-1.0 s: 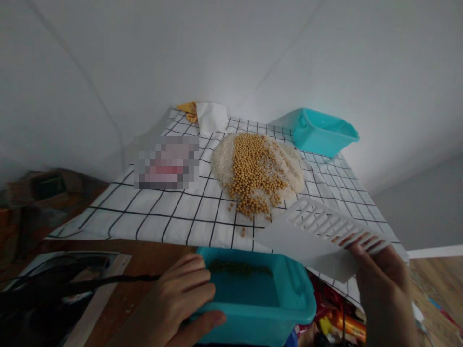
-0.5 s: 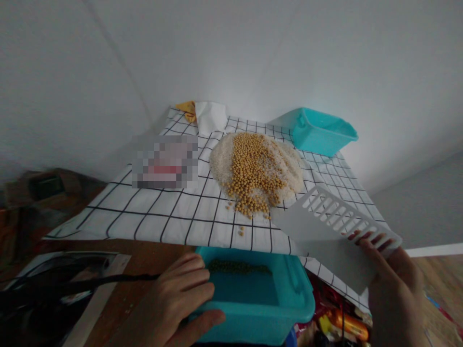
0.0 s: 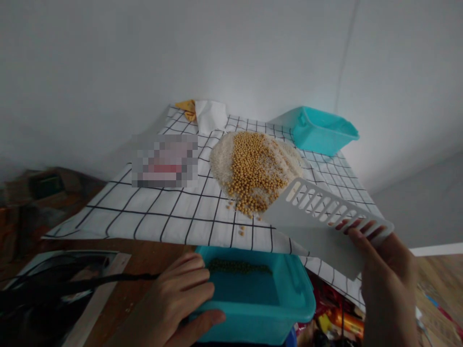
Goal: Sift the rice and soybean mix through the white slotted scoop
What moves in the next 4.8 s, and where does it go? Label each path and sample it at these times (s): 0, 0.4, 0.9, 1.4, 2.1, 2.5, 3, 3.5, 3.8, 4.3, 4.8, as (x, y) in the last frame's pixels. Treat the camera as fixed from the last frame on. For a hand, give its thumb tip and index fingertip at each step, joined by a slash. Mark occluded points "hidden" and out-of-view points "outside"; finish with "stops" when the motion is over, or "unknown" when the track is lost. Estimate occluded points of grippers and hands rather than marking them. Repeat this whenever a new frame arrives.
white slotted scoop: (326, 225) (319, 221) (309, 223) (291, 218) (330, 213) (318, 212) (326, 208) (316, 193) (300, 185) (324, 192) (354, 243)
right hand: (350, 227)/(355, 229) (340, 228)/(341, 224) (331, 229)/(332, 227) (316, 221)/(314, 219) (354, 218)/(358, 221) (340, 217)/(339, 217) (350, 216)/(352, 219) (335, 198)/(337, 197) (319, 189)/(317, 187) (348, 204)/(350, 207) (377, 253)/(384, 260)

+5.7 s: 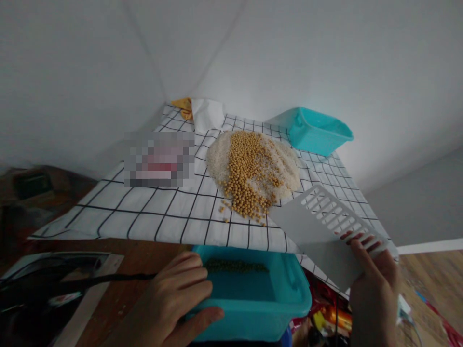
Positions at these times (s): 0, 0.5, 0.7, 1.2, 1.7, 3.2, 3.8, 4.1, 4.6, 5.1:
white slotted scoop: (329, 234) (320, 238) (315, 234) (332, 219) (324, 219) (321, 236) (299, 235) (300, 225) (307, 217) (312, 226)
left hand: (221, 305)/(205, 315) (222, 303)/(203, 314) (222, 305)/(207, 311) (222, 302)/(198, 315) (221, 303)/(199, 315) (223, 303)/(197, 316) (221, 302)/(196, 318) (221, 307)/(193, 322) (220, 308)/(192, 324) (219, 304)/(192, 318)
right hand: (353, 239)/(357, 242) (344, 243)/(349, 248) (340, 238)/(340, 237) (355, 226)/(361, 232) (349, 226)/(352, 230) (345, 242)/(351, 250) (323, 234)/(324, 234) (319, 227)/(322, 230) (327, 220)/(331, 224) (334, 233)/(336, 235)

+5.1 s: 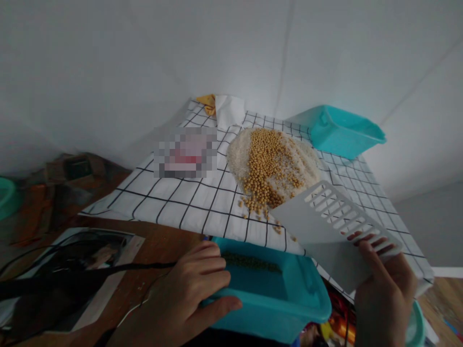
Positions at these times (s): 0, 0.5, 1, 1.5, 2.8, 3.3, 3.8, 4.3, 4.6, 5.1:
white slotted scoop: (335, 231) (330, 241) (333, 229) (324, 230) (316, 219) (314, 217) stops
right hand: (361, 242)/(362, 244) (359, 247)/(360, 251) (358, 235)/(362, 241) (351, 235)/(354, 239) (342, 225)/(343, 229) (339, 223)/(340, 225) (337, 224)/(339, 226) (335, 222)/(337, 222) stops

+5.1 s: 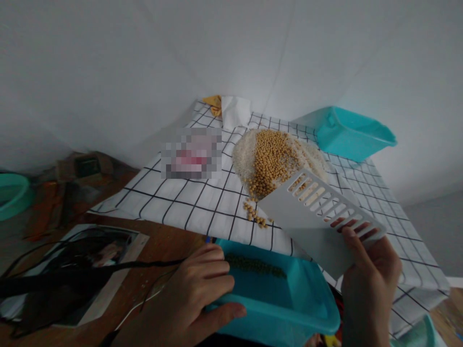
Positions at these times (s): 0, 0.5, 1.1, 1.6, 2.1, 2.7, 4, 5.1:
white slotted scoop: (320, 221) (317, 214) (304, 205) (293, 202) (299, 223) (351, 210) (392, 243) (375, 244)
teal plastic bin: (269, 294) (269, 293) (268, 293) (267, 293) (265, 294) (269, 286) (270, 290) (280, 295)
left hand: (244, 302)/(215, 310) (244, 304)/(215, 312) (240, 305)/(214, 311) (238, 301)/(210, 310) (234, 301)/(209, 309) (240, 299)/(220, 308) (245, 298)/(225, 308) (255, 301)/(236, 313)
right hand: (344, 226)/(347, 228) (340, 220)/(342, 225) (328, 209)/(329, 210) (317, 202)/(317, 198) (329, 219)/(326, 215) (380, 219)/(379, 222) (425, 258)/(434, 270) (407, 259)/(409, 263)

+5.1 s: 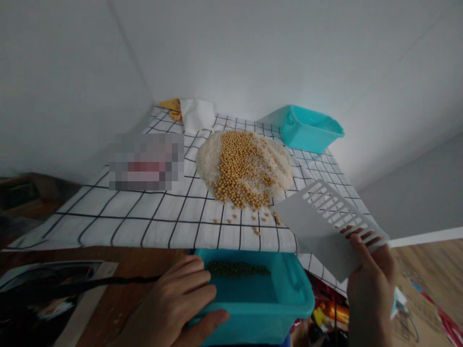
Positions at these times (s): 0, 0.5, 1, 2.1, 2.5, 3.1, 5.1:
white slotted scoop: (330, 226) (333, 229) (329, 231) (317, 231) (297, 225) (267, 213) (255, 159)
teal plastic bin: (250, 293) (250, 294) (250, 294) (246, 293) (237, 293) (236, 294) (240, 283)
left hand: (222, 307)/(205, 325) (224, 306)/(205, 322) (222, 305)/(203, 321) (219, 308)/(203, 321) (208, 307)/(190, 320) (206, 304)/(182, 323) (211, 306)/(188, 319)
right hand: (353, 234)/(355, 237) (356, 235)/(363, 244) (351, 238)/(359, 245) (337, 235)/(340, 238) (321, 228)/(323, 233) (291, 212)/(291, 213) (279, 143)/(274, 139)

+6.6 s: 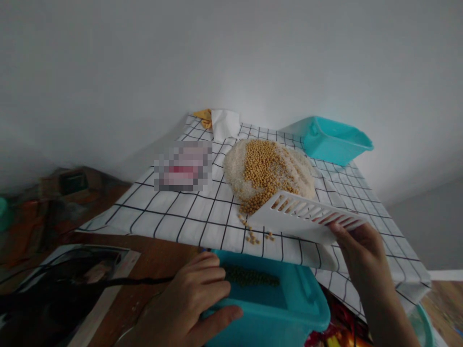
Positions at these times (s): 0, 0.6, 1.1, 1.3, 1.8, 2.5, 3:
white slotted scoop: (305, 217) (298, 216) (301, 219) (298, 219) (295, 221) (289, 224) (313, 209)
right hand: (329, 224)/(325, 215) (322, 220)/(318, 213) (326, 222)/(323, 215) (324, 222)/(319, 214) (322, 225)/(316, 220) (317, 226)/(314, 223) (339, 218)/(338, 214)

